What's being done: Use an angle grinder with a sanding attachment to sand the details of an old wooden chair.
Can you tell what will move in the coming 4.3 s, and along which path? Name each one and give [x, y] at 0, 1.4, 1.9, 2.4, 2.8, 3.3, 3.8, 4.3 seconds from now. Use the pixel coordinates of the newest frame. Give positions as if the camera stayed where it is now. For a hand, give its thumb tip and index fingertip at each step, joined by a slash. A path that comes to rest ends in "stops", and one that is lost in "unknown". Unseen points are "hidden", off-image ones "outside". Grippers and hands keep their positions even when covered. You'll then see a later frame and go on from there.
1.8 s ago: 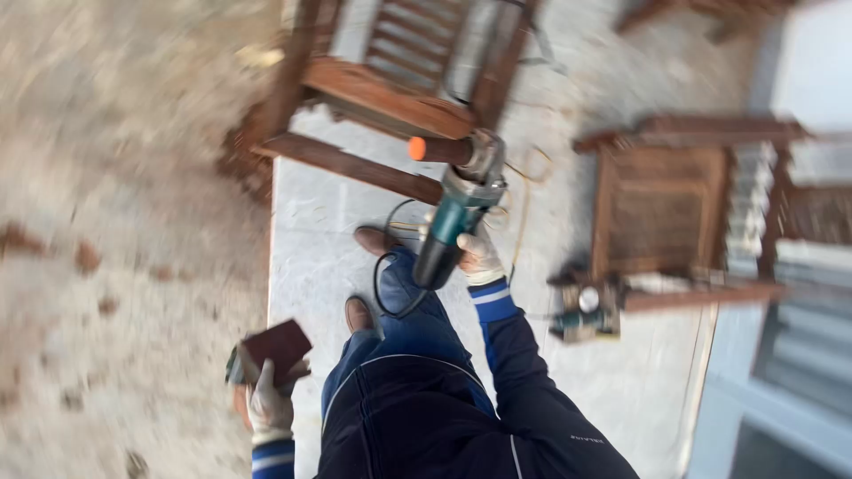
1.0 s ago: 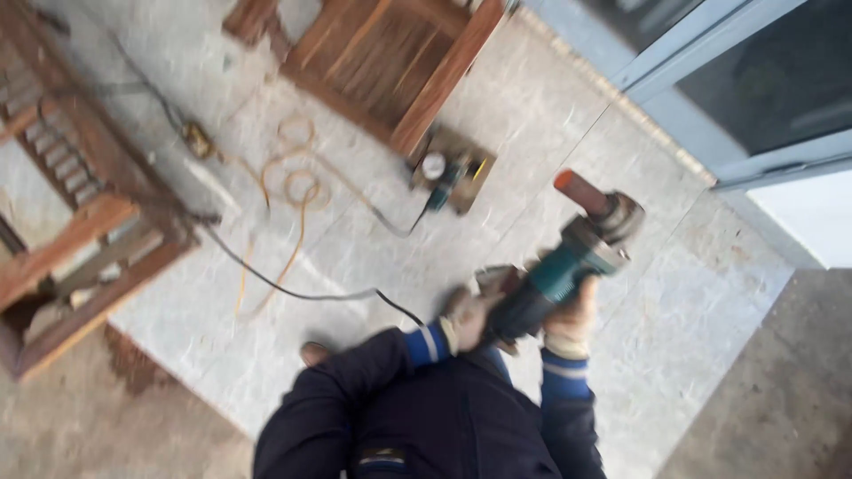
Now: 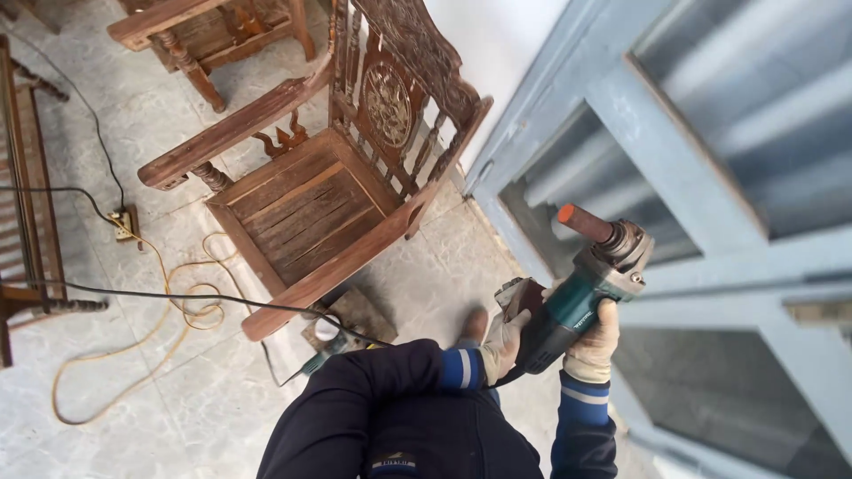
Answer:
teal angle grinder with orange-tipped sanding drum: [579, 299] [544, 111] [462, 120] [490, 115] [504, 151] [532, 169] [545, 151] [558, 149]
folded reddish-brown sandpaper pieces: [522, 301] [350, 323] [328, 312] [338, 323] [459, 182] [490, 174] [504, 136] [519, 141]
left hand: [529, 315]/[534, 300] [347, 328]/[355, 311] [324, 324]/[325, 305] [335, 336]/[343, 317] [469, 189]/[457, 170] [512, 177]/[517, 172] [518, 143]/[519, 125] [526, 151]/[519, 131]
right hand: [607, 308]/[572, 277] [594, 97]/[542, 107] [498, 110]/[449, 111] [528, 109]/[477, 105] [533, 146]/[487, 139] [548, 155]/[523, 150] [558, 142]/[555, 120] [576, 132]/[566, 128]

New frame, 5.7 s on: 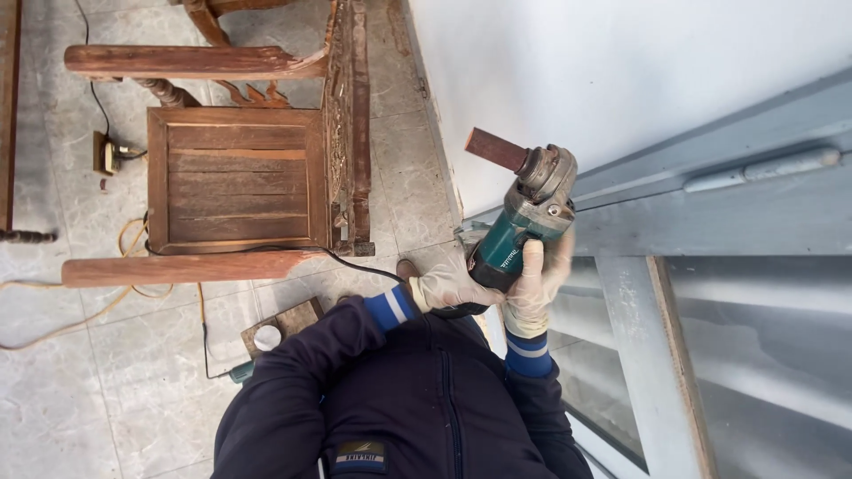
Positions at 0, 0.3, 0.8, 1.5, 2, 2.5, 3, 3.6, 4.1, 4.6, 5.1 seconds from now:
teal angle grinder with orange-tipped sanding drum: [515, 233] [516, 233] [523, 222] [484, 209] [460, 263] [440, 256] [440, 249] [433, 243] [431, 237] stops
folded reddish-brown sandpaper pieces: [471, 239] [471, 244] [471, 240] [433, 242] [428, 313] [465, 349] [466, 341] [464, 335] [463, 328] stops
left hand: [505, 303]/[513, 253] [508, 299]/[499, 251] [510, 295]/[511, 249] [429, 248]/[436, 229] [465, 343]/[455, 309] [460, 331]/[449, 322] [462, 319]/[458, 306] [459, 312]/[455, 301] [453, 304]/[436, 297] [455, 304]/[442, 292] [453, 303]/[443, 289]
right hand: [534, 239]/[557, 205] [545, 236]/[545, 206] [511, 252]/[531, 213] [463, 231]/[467, 200] [455, 278]/[453, 258] [439, 263]/[425, 259] [441, 255]/[424, 264] [435, 250]/[419, 261] [430, 244]/[414, 255] stops

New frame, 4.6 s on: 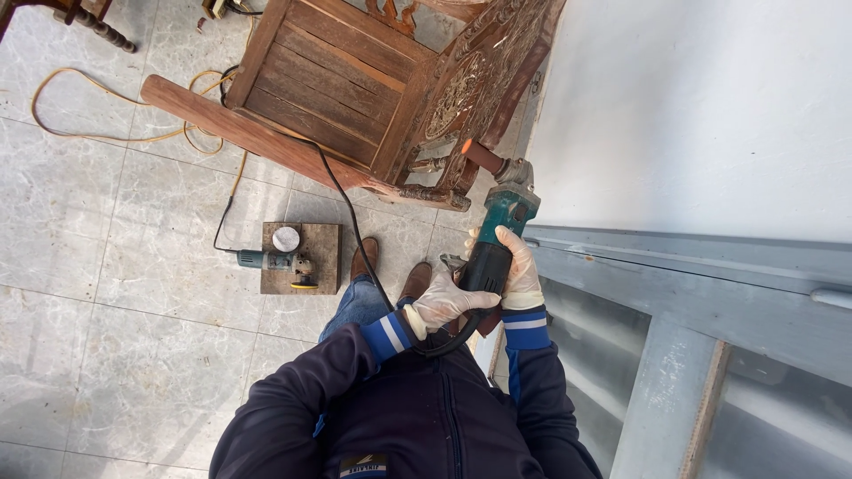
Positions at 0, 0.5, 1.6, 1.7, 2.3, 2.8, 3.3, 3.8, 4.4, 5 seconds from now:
teal angle grinder with orange-tipped sanding drum: [502, 222] [499, 220] [491, 253] [492, 251] [492, 232] [491, 245] [496, 222] [494, 221] [488, 239] [490, 236]
folded reddish-brown sandpaper pieces: [489, 321] [488, 319] [484, 356] [484, 353] [485, 336] [482, 352] [486, 320] [488, 319] [484, 346] [480, 340]
left hand: [494, 297]/[478, 279] [491, 296]/[482, 277] [488, 333]/[476, 311] [489, 330]/[473, 308] [490, 313]/[467, 296] [488, 328]/[474, 308] [493, 297]/[478, 284] [492, 299]/[481, 287] [487, 321]/[469, 297] [484, 316]/[464, 294]
right hand: [503, 231]/[478, 233] [499, 228]/[479, 227] [493, 260]/[468, 262] [494, 258]/[469, 260] [495, 242]/[468, 246] [493, 254]/[467, 256] [499, 227]/[471, 232] [496, 228]/[471, 231] [488, 246]/[467, 246] [490, 245]/[467, 247]

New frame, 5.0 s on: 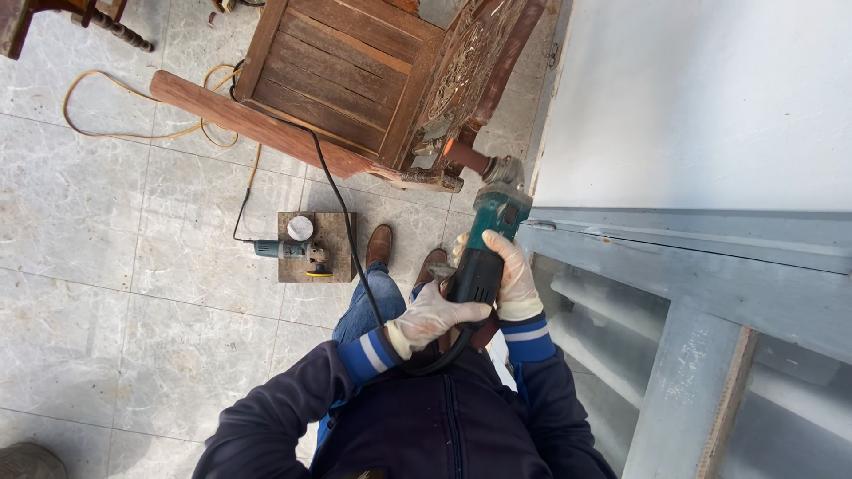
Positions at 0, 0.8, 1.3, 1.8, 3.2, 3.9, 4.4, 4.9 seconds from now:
teal angle grinder with orange-tipped sanding drum: [491, 226] [486, 231] [487, 212] [504, 208] [493, 234] [490, 209] [482, 238] [502, 190]
folded reddish-brown sandpaper pieces: [483, 333] [482, 338] [478, 309] [487, 304] [482, 338] [480, 305] [479, 341] [494, 297]
left hand: [486, 308]/[467, 285] [485, 314]/[479, 296] [482, 291]/[472, 271] [492, 289]/[480, 272] [488, 318]/[471, 289] [479, 284]/[463, 264] [480, 322]/[471, 297] [497, 272]/[484, 259]
right hand: [490, 235]/[467, 238] [485, 239]/[464, 242] [485, 220]/[470, 214] [501, 216]/[486, 207] [492, 242]/[476, 237] [486, 212]/[475, 206] [479, 244]/[468, 234] [503, 197]/[477, 200]

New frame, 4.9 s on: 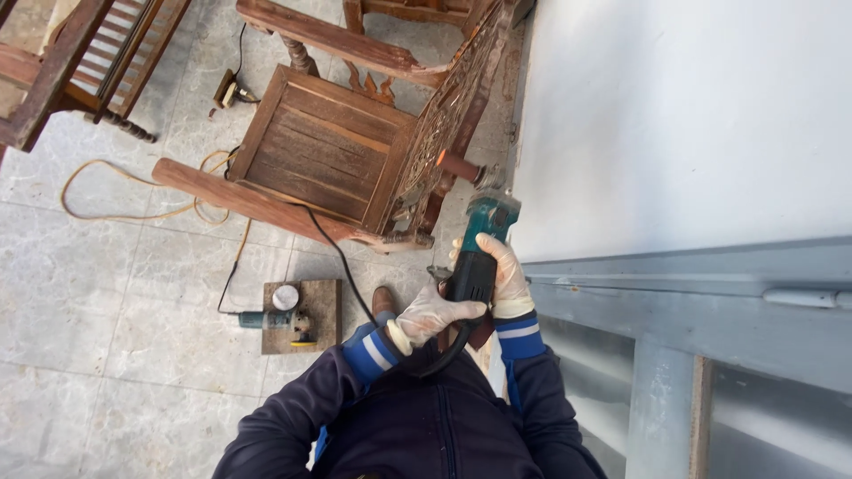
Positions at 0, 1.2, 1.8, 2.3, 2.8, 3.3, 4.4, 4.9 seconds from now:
teal angle grinder with orange-tipped sanding drum: [483, 233] [485, 225] [490, 198] [486, 243] [484, 260] [481, 201] [488, 181] [486, 225]
folded reddish-brown sandpaper pieces: [479, 333] [480, 326] [482, 295] [481, 343] [480, 361] [479, 296] [480, 277] [479, 318]
left hand: [481, 308]/[469, 297] [481, 302]/[458, 278] [484, 271]/[463, 246] [482, 322]/[479, 297] [480, 342]/[476, 314] [478, 271]/[457, 253] [480, 253]/[464, 223] [478, 301]/[474, 281]
right hand: [484, 239]/[461, 242] [484, 231]/[470, 228] [487, 202]/[474, 200] [482, 249]/[471, 241] [480, 269]/[471, 256] [478, 205]/[466, 204] [486, 185]/[475, 183] [481, 230]/[472, 222]

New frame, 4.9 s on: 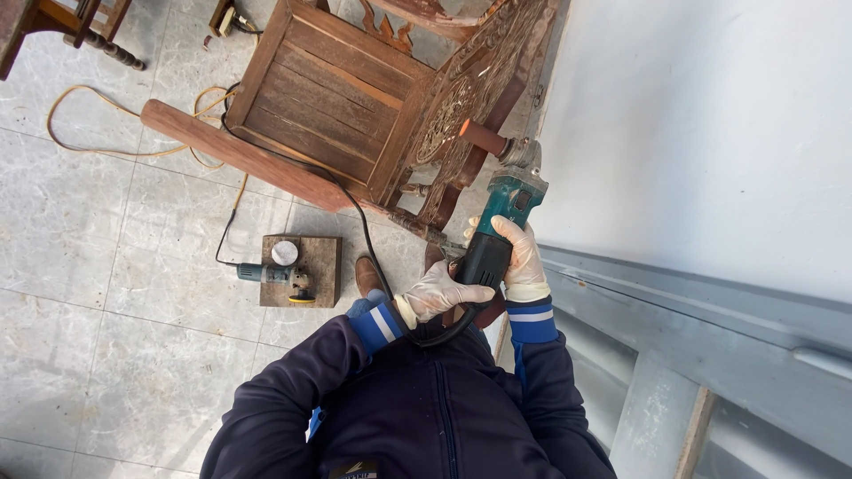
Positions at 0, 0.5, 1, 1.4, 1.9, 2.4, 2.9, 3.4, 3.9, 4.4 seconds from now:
teal angle grinder with orange-tipped sanding drum: [503, 214] [503, 232] [498, 228] [500, 180] [506, 132] [503, 201] [498, 228] [500, 210] [494, 217] [495, 224]
folded reddish-brown sandpaper pieces: [489, 311] [487, 330] [484, 327] [485, 280] [487, 235] [487, 299] [484, 323] [484, 305] [476, 311] [476, 320]
left hand: [490, 294]/[485, 271] [486, 312]/[471, 281] [485, 307]/[477, 278] [485, 257]/[478, 244] [488, 210]/[478, 198] [488, 279]/[481, 258] [486, 306]/[475, 271] [486, 288]/[475, 263] [474, 295]/[472, 274] [475, 304]/[467, 280]
right hand: [499, 221]/[488, 210] [498, 239]/[489, 226] [493, 236]/[485, 225] [498, 188]/[486, 183] [502, 139]/[492, 136] [498, 208]/[489, 198] [495, 236]/[484, 225] [495, 216]/[489, 201] [487, 224]/[488, 204] [487, 234]/[483, 219]

